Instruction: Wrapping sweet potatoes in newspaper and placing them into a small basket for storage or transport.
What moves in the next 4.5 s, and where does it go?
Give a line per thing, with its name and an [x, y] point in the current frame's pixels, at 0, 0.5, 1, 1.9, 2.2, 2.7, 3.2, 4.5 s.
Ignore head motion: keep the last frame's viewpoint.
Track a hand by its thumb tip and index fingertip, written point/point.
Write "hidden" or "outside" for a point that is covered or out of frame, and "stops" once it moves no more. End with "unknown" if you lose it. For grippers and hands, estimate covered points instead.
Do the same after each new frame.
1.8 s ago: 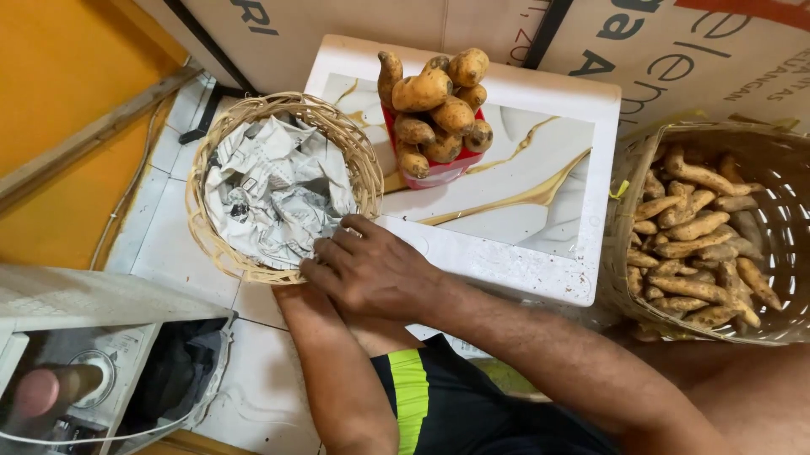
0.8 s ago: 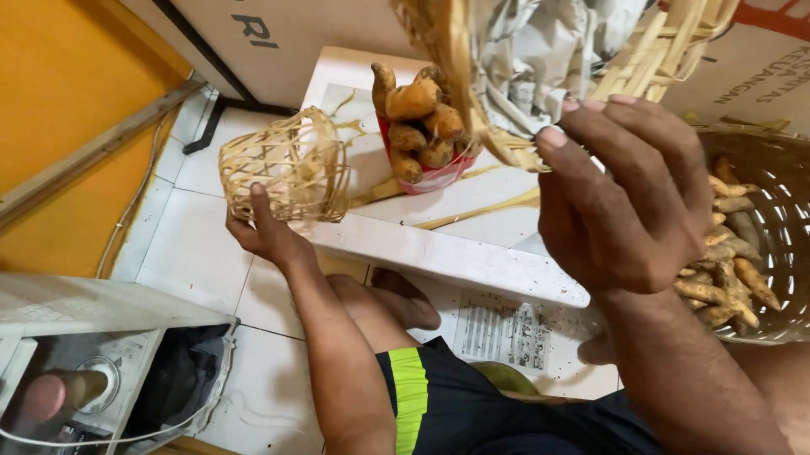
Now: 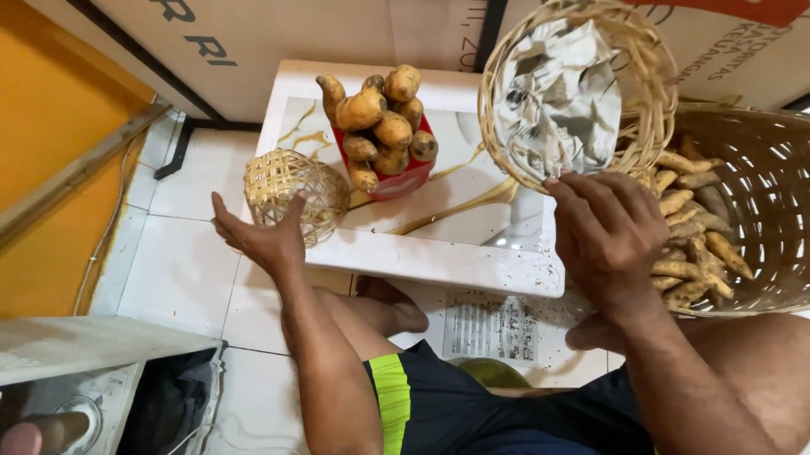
round woven bamboo basket: [577, 99] [534, 157] [523, 182] [530, 191] [530, 190] [525, 192] [535, 185] [546, 206]
crumpled newspaper: [557, 101] [525, 159] [518, 182] [509, 188] [508, 187] [513, 194] [513, 177] [491, 213]
left hand: [305, 200]/[221, 195] [405, 218]/[399, 214] [482, 198]/[473, 182] [469, 199]/[466, 175] [472, 204]/[467, 171] [467, 208]/[473, 166] [469, 191]/[475, 167] [430, 200]/[432, 198]
right hand: [563, 183]/[556, 184] [535, 221]/[528, 226] [526, 236]/[519, 242] [505, 224]/[519, 179] [518, 219]/[524, 177] [518, 183]/[546, 174] [531, 207]/[538, 170] [603, 228]/[610, 205]

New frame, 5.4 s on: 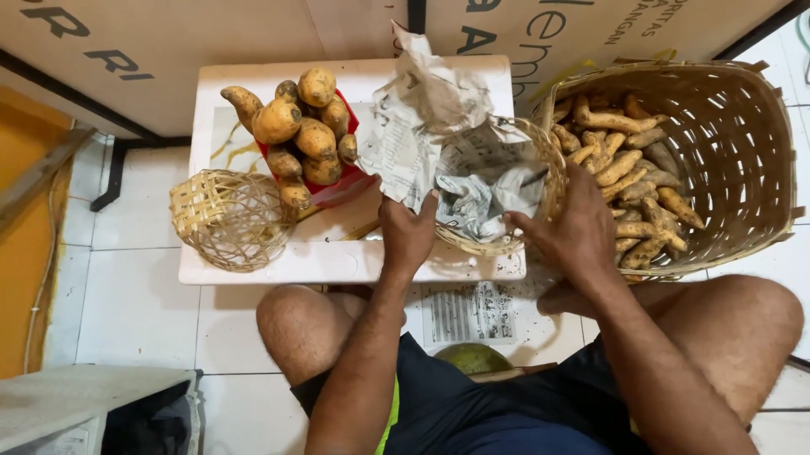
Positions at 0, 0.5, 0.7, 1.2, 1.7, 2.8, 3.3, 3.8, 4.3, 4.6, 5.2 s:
round woven bamboo basket: [496, 187] [493, 223] [492, 223] [493, 226] [493, 227] [488, 230] [488, 234] [492, 233] [503, 242] stops
crumpled newspaper: [449, 152] [476, 163] [476, 161] [481, 162] [483, 160] [476, 160] [469, 164] [475, 218] [484, 232] [482, 228] [492, 238]
left hand: [435, 198]/[428, 212] [432, 192]/[428, 192] [430, 194]/[426, 193] [428, 186]/[426, 187] [435, 171]/[432, 186] [421, 168]/[425, 193] [420, 170]/[420, 166] [416, 198]/[391, 162] [454, 203]/[444, 173] [436, 207]/[440, 184] [447, 224]/[438, 201]
right hand: [508, 217]/[562, 178] [519, 194]/[552, 178] [528, 178]/[540, 166] [534, 175]/[542, 142] [527, 145]/[551, 144] [488, 167]/[483, 152] [482, 167]/[467, 156] [476, 184]/[466, 161] [467, 201]/[459, 178] [493, 190]/[494, 162] [483, 192]/[485, 179]

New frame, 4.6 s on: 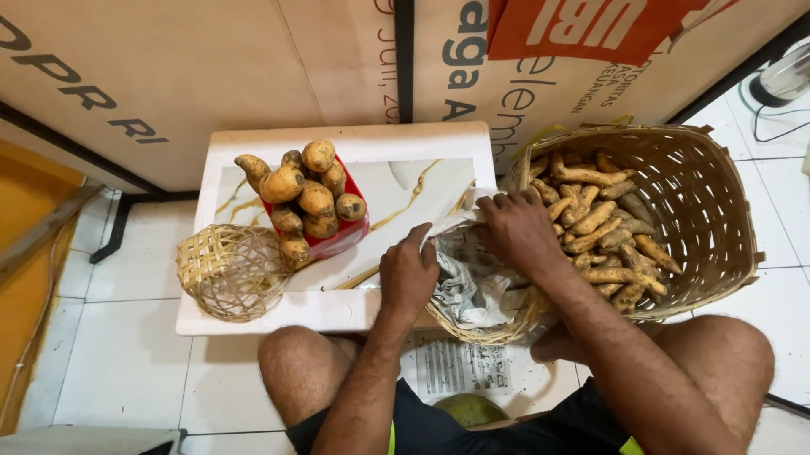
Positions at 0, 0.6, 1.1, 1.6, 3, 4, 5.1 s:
round woven bamboo basket: [489, 276] [492, 277] [487, 249] [482, 259] [489, 246] [482, 261] [485, 266]
crumpled newspaper: [471, 265] [480, 274] [468, 251] [470, 275] [490, 273] [484, 250] [482, 256]
left hand: [428, 247]/[430, 226] [438, 262]/[429, 241] [424, 259]/[418, 245] [438, 242]/[400, 228] [443, 262]/[443, 210] [440, 224]/[426, 209] [428, 229]/[426, 217]
right hand: [479, 230]/[479, 205] [470, 232]/[472, 221] [507, 235]/[537, 197] [519, 234]/[510, 203] [529, 234]/[518, 227] [542, 166]/[547, 169] [506, 234]/[527, 225]

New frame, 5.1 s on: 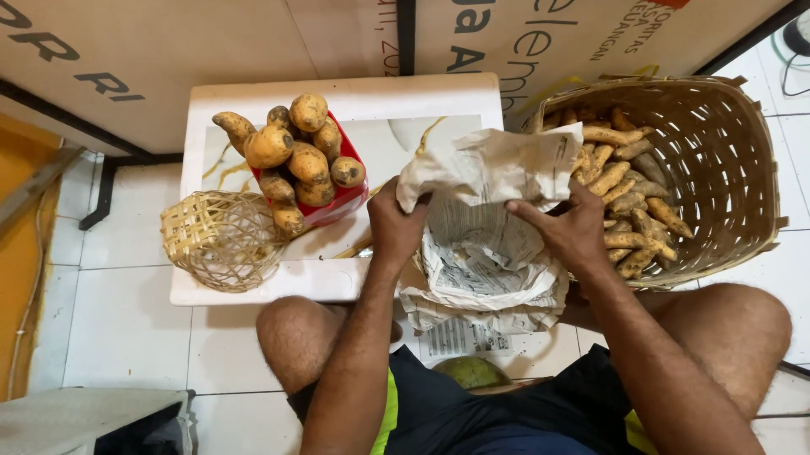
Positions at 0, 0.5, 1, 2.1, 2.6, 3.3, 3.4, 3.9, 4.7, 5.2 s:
crumpled newspaper: [487, 230] [484, 229] [489, 220] [490, 216] [492, 216] [494, 259] [496, 263] [496, 250] stops
left hand: [429, 201]/[427, 188] [431, 192]/[422, 183] [430, 191]/[415, 171] [434, 195]/[409, 157] [434, 195]/[409, 156] [421, 197]/[422, 173] [422, 199]/[434, 189] [436, 218]/[444, 194] [433, 210]/[439, 194] [428, 212]/[434, 194]
right hand: [514, 206]/[538, 196] [545, 170]/[547, 197] [537, 214]/[564, 173] [486, 200]/[479, 182] [489, 195]/[483, 181] [491, 203]/[477, 177] [492, 202]/[478, 176] [499, 195]/[489, 166] [481, 234]/[485, 230] [485, 256]/[493, 247]

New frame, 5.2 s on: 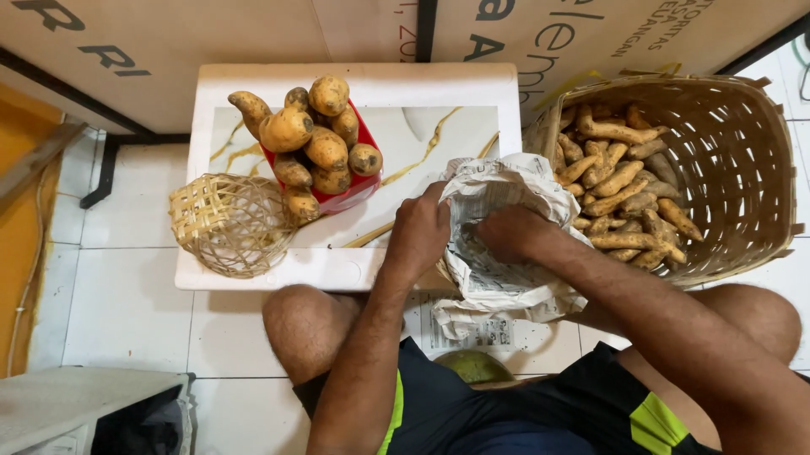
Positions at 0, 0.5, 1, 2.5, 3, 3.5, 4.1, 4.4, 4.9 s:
round woven bamboo basket: [502, 240] [489, 231] [483, 224] [480, 221] [481, 221] [488, 220] [479, 215] [479, 214] [485, 221]
crumpled newspaper: [506, 243] [493, 231] [489, 224] [482, 220] [483, 218] [491, 219] [478, 211] [478, 208] [480, 214]
tapered sweet potato: [329, 96] [329, 96] [329, 96] [332, 102] [337, 83] [476, 148] [484, 219] [487, 224] [492, 232]
left hand: [445, 206]/[451, 187] [430, 202]/[433, 183] [421, 201]/[424, 182] [419, 205]/[411, 180] [418, 205]/[413, 182] [419, 202]/[415, 173] [419, 198]/[422, 173] [421, 200]/[424, 170] [426, 198]/[430, 170]
right hand: [496, 253]/[504, 243] [479, 241]/[476, 231] [477, 232]/[482, 233] [341, 127]/[318, 83] [359, 103]/[333, 57] [484, 132]/[480, 96] [489, 233]/[488, 210] [513, 242]/[508, 226] [516, 249]/[518, 233]

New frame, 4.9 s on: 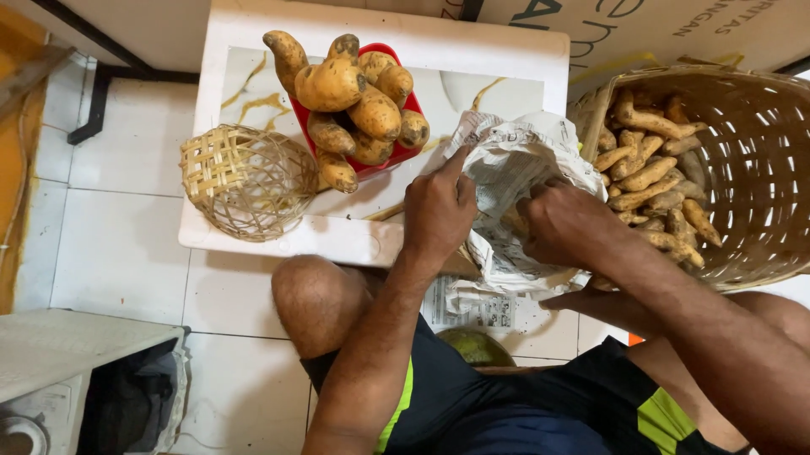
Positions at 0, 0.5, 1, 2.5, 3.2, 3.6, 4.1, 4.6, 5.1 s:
crumpled newspaper: [521, 205] [521, 204] [522, 205] [516, 222] [516, 203] [519, 195] [522, 197] [523, 197] [501, 214]
plump orange sweet potato: [330, 85] [330, 85] [330, 85] [316, 89] [446, 68] [526, 204] [513, 234] [504, 232] [504, 241]
left hand: [464, 180]/[471, 149] [463, 179]/[469, 149] [466, 182]/[470, 150] [463, 181]/[458, 165] [461, 178]/[458, 158] [464, 174]/[461, 150] [466, 175]/[471, 152] [468, 175]/[473, 154] [464, 178]/[473, 166]
right hand: [541, 243]/[544, 226] [545, 246]/[546, 232] [532, 240]/[546, 222] [349, 100]/[326, 61] [479, 107]/[492, 26] [555, 219]/[545, 184] [520, 246]/[526, 231] [516, 256]/[529, 243] [466, 181]/[468, 161]

